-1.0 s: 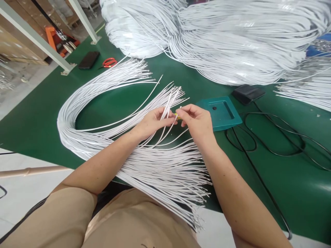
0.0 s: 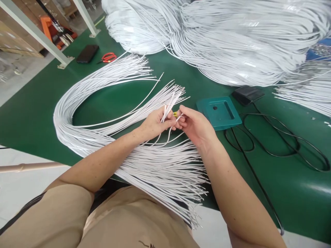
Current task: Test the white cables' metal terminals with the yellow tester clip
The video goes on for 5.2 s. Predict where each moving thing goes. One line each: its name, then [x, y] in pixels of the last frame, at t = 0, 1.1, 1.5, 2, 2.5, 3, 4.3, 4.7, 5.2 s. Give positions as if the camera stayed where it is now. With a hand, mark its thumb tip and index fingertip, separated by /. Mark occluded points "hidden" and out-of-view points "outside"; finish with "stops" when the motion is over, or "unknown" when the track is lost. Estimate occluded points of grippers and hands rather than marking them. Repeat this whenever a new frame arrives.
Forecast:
left hand: [179, 122]/[169, 119] [174, 118]/[173, 108] [172, 121]/[170, 112] [171, 123]/[170, 113] [171, 120]/[169, 112] [171, 120]/[170, 112] [179, 121]/[168, 118] [177, 119]/[178, 106] [174, 117]/[176, 109]
right hand: [179, 103]/[180, 116] [181, 112]/[178, 111] [188, 114]/[181, 116] [194, 108]/[194, 101] [172, 123]/[170, 123] [166, 130]/[167, 137] [179, 104]/[180, 118] [180, 107]/[177, 112] [178, 112]/[176, 116]

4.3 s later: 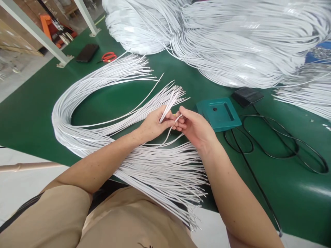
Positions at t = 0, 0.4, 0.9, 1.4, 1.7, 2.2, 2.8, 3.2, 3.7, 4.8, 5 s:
small bunch of white cables: [164, 116] [164, 116] [165, 115] [162, 115] [162, 117] [158, 116] [165, 116] [172, 120] [189, 125] [163, 106] [166, 106]
U-shaped bundle of white cables: [142, 166] [142, 166] [142, 166] [142, 166] [142, 166] [142, 166] [142, 166] [142, 166] [142, 166] [137, 164] [135, 170]
left hand: [179, 122]/[168, 118] [177, 120]/[178, 107] [174, 118]/[176, 110] [171, 122]/[171, 111] [171, 124]/[170, 114] [169, 122]/[168, 111] [175, 122]/[175, 117] [181, 129]/[179, 125] [194, 142]/[191, 131] [172, 107]/[171, 99] [175, 112]/[170, 105]
right hand: [179, 105]/[180, 119] [180, 108]/[177, 113] [178, 113]/[176, 117] [188, 115]/[183, 118] [187, 113]/[182, 116] [198, 106]/[203, 95] [160, 149]/[158, 151] [160, 149]/[156, 151] [161, 153]/[156, 155] [168, 147]/[162, 145] [168, 161]/[163, 161]

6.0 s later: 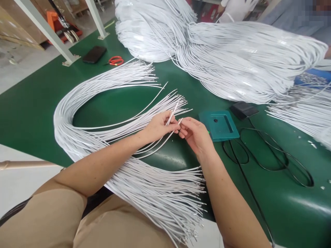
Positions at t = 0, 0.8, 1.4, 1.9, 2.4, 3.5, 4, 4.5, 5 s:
left hand: [181, 127]/[173, 123] [180, 127]/[182, 116] [176, 125]/[176, 116] [175, 123]/[177, 115] [175, 125]/[173, 118] [174, 126]/[173, 119] [173, 128]/[171, 121] [173, 128]/[171, 122] [176, 120]/[169, 123]
right hand: [181, 120]/[183, 125] [181, 119]/[179, 122] [185, 115]/[181, 117] [179, 116]/[178, 121] [186, 122]/[185, 122] [182, 122]/[180, 122] [188, 123]/[183, 124] [199, 117]/[205, 106] [157, 146]/[159, 148]

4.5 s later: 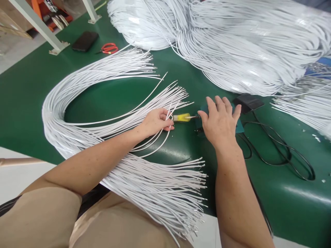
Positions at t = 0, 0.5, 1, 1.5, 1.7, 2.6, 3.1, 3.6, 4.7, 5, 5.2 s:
small bunch of white cables: [169, 117] [164, 113] [170, 117] [169, 118] [169, 119] [170, 119] [164, 120] [167, 121] [173, 122] stops
left hand: [174, 123]/[171, 117] [177, 114]/[170, 118] [180, 123]/[178, 122] [183, 121]/[168, 118] [182, 121]/[169, 118] [180, 120]/[180, 110] [175, 123]/[173, 112] [175, 124]/[173, 115] [178, 123]/[177, 112] [179, 125]/[178, 111] [178, 123]/[176, 109]
right hand: [202, 111]/[209, 98] [157, 142]/[159, 144] [185, 110]/[185, 115] [181, 111]/[181, 117] [185, 106]/[185, 117] [181, 113]/[177, 119] [191, 118]/[185, 119] [192, 115]/[188, 116] [177, 116]/[179, 120] [179, 114]/[179, 119] [181, 113]/[179, 118]

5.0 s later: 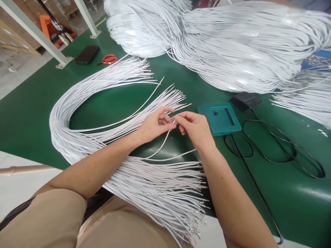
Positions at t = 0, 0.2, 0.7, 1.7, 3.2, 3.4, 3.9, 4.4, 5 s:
small bunch of white cables: [171, 126] [171, 124] [173, 129] [167, 123] [165, 125] [167, 124] [181, 148] [177, 167] [168, 158]
left hand: [176, 127]/[174, 113] [174, 125]/[172, 111] [177, 129]/[178, 108] [172, 122]/[171, 113] [168, 125]/[169, 116] [170, 124]/[171, 113] [185, 154]/[194, 136] [178, 175]/[195, 146] [170, 161]/[184, 141]
right hand: [175, 116]/[175, 121] [176, 115]/[175, 120] [176, 109]/[178, 123] [181, 116]/[178, 115] [196, 111]/[202, 98] [210, 113]/[214, 103] [226, 150]/[222, 152] [215, 160]/[199, 154] [185, 161]/[178, 165]

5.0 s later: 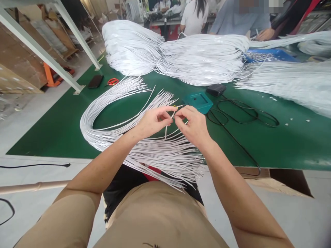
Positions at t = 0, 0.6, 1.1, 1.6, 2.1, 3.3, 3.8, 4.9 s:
small bunch of white cables: [169, 121] [168, 115] [165, 112] [166, 114] [165, 115] hidden hidden hidden
left hand: [171, 122]/[176, 111] [170, 115]/[173, 106] [168, 111]/[166, 105] [168, 114]/[166, 109] [166, 114]/[165, 109] [133, 170]/[146, 141] [132, 160]/[147, 144] [136, 161]/[149, 143]
right hand: [178, 117]/[175, 122] [173, 108]/[172, 113] [178, 106]/[177, 108] [177, 105]/[176, 108] [182, 100]/[183, 94] [216, 99]/[207, 105] [215, 100]/[208, 107] [215, 101]/[208, 108]

